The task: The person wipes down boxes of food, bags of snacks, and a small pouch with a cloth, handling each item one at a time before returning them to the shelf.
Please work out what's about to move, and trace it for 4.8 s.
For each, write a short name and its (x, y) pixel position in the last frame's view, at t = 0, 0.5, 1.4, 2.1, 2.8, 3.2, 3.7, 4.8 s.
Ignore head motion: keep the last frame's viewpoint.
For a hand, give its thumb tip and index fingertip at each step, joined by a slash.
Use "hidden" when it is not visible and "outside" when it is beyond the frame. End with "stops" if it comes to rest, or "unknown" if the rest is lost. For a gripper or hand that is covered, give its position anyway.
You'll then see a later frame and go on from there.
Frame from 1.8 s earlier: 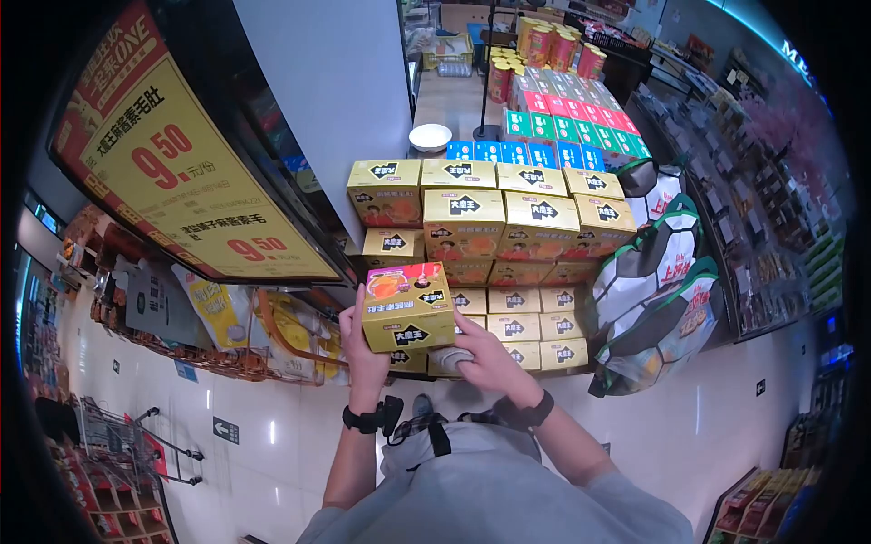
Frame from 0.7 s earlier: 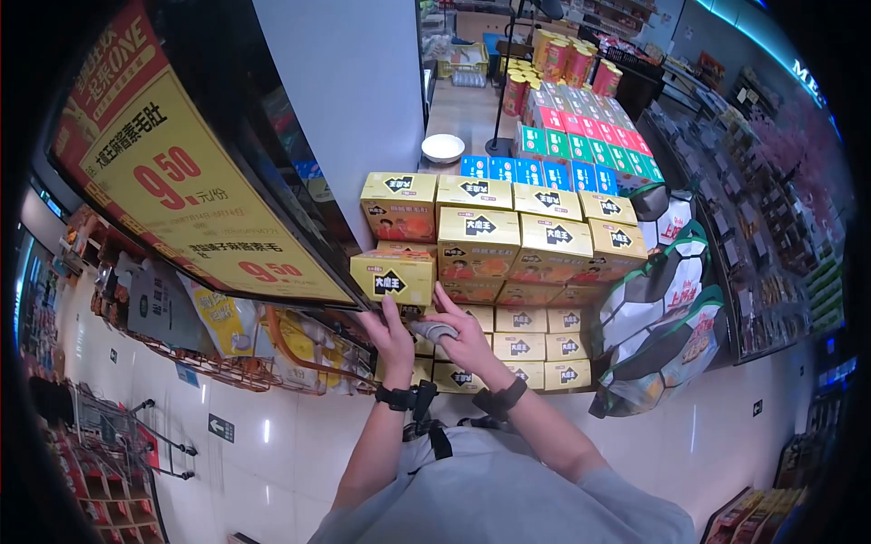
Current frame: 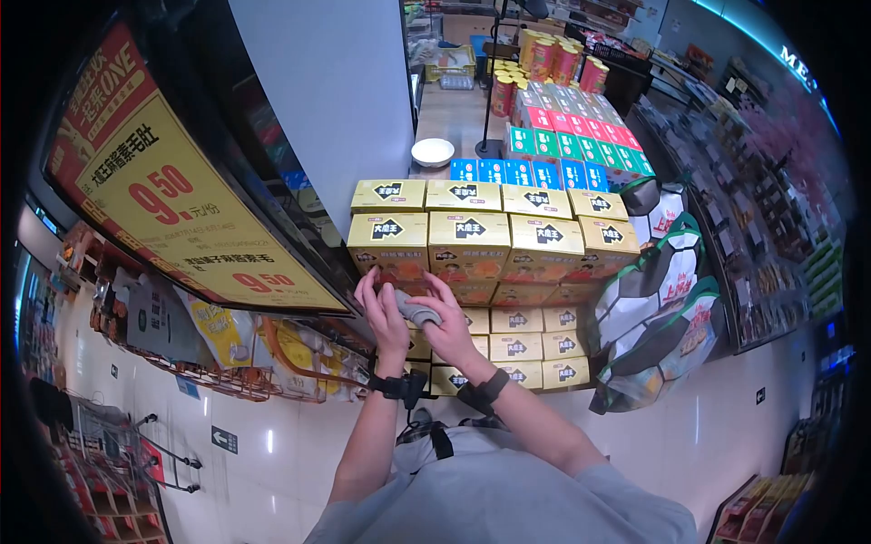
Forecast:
gray cleaning cloth: (415, 311) (467, 319) (594, 370) (718, 357) (672, 346) (682, 341) (625, 374) (722, 328)
left hand: (385, 288)/(376, 269) (401, 294)/(399, 278) (571, 364)/(565, 354) (608, 392)/(597, 369) (613, 362)/(605, 358) (606, 373)/(596, 362) (578, 375)/(571, 362) (636, 406)/(624, 398)
right hand: (427, 321)/(409, 300) (479, 324)/(464, 306) (600, 380)/(594, 362) (716, 365)/(727, 347) (673, 372)/(671, 357) (676, 369)/(678, 347) (627, 406)/(617, 399) (712, 352)/(716, 330)

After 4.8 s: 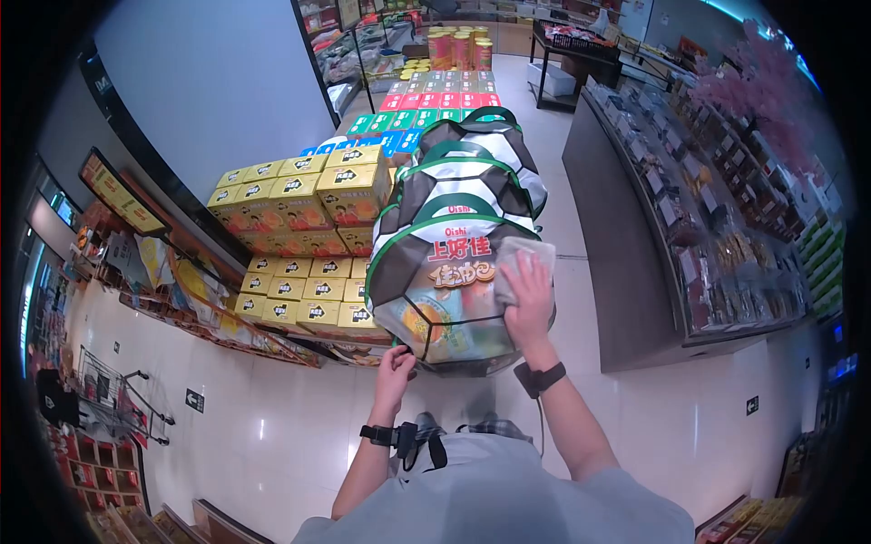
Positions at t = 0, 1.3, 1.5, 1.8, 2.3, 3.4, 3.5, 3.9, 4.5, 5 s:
gray cleaning cloth: (524, 267) (546, 288) (525, 343) (572, 318) (520, 366) (549, 332) (532, 347) (498, 380) (422, 361) (405, 365)
left hand: (413, 356)/(406, 346) (444, 367)/(425, 358) (441, 365)/(423, 357) (443, 365)/(423, 355) (440, 373)/(425, 355) (432, 374)/(424, 359) (428, 371)/(420, 358) (404, 363)/(401, 359) (394, 355)/(394, 352) (393, 355)/(393, 353)
right hand: (517, 300)/(505, 266) (554, 328)/(539, 305) (538, 372)/(517, 358) (573, 342)/(567, 311) (524, 364)/(525, 347) (547, 340)/(549, 323) (533, 349)/(535, 334) (506, 374)/(504, 366) (434, 389)/(416, 377) (418, 384)/(412, 375)

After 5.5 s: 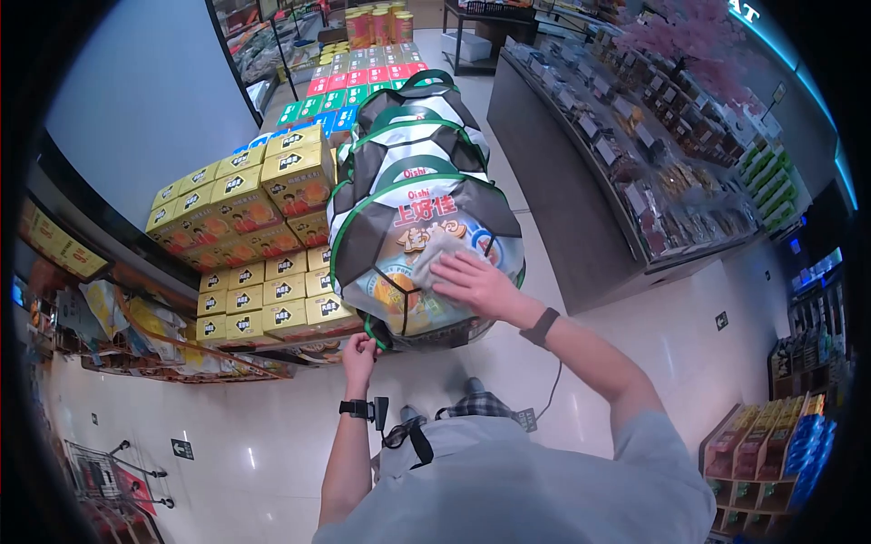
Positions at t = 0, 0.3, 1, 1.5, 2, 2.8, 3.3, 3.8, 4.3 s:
gray cleaning cloth: (438, 258) (432, 331) (471, 310) (453, 392) (395, 434) (249, 457) (190, 439) (112, 393) (83, 353)
left hand: (373, 340)/(372, 337) (374, 340)/(369, 335) (444, 362)/(424, 339) (384, 440)/(373, 421) outside outside (162, 480)/(166, 473) (120, 441)/(124, 435) (111, 411)/(114, 404)
right hand: (465, 299)/(440, 290) (458, 350)/(435, 350) (494, 334)/(470, 327) (478, 395)/(448, 394) (406, 435)/(388, 432) (245, 448)/(248, 448) (186, 432)/(189, 428) (113, 397)/(112, 389) (89, 359)/(81, 345)

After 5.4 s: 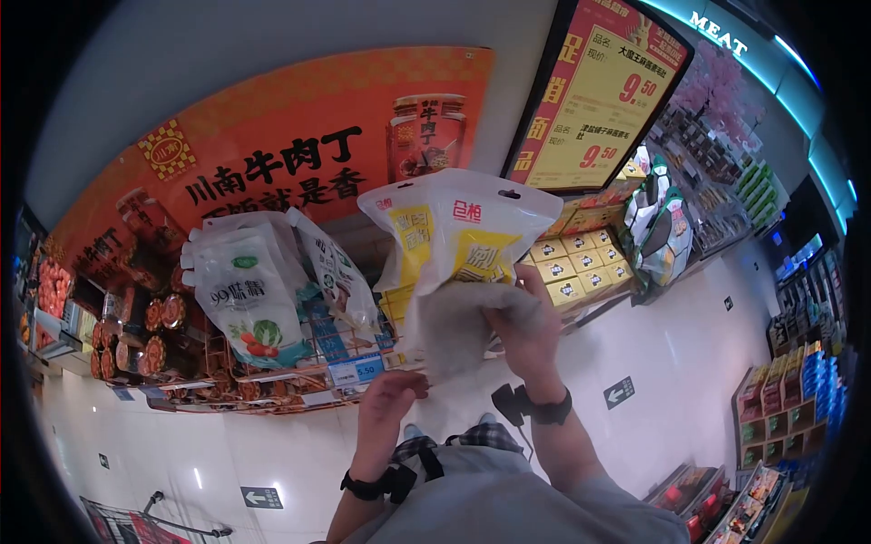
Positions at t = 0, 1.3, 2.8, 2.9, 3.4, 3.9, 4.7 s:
gray cleaning cloth: (463, 330) (526, 361) (465, 366) (486, 328) (489, 376) (507, 379) hidden
white and yellow starch pouch: (476, 256) (455, 365) (470, 372) (470, 371) (441, 358) (438, 355) (477, 324)
left hand: (416, 392)/(416, 376) (421, 382)/(462, 348) (441, 372)/(476, 354) (447, 370)/(477, 354) (418, 369)/(453, 345) (404, 368)/(442, 341) (438, 364)/(453, 340)
right hand: (487, 305)/(505, 267) (528, 409)/(515, 384) (507, 373)/(458, 365) (515, 351)/(472, 319) (531, 394)/(483, 396) (538, 409)/(501, 404) (543, 354)/(517, 331)

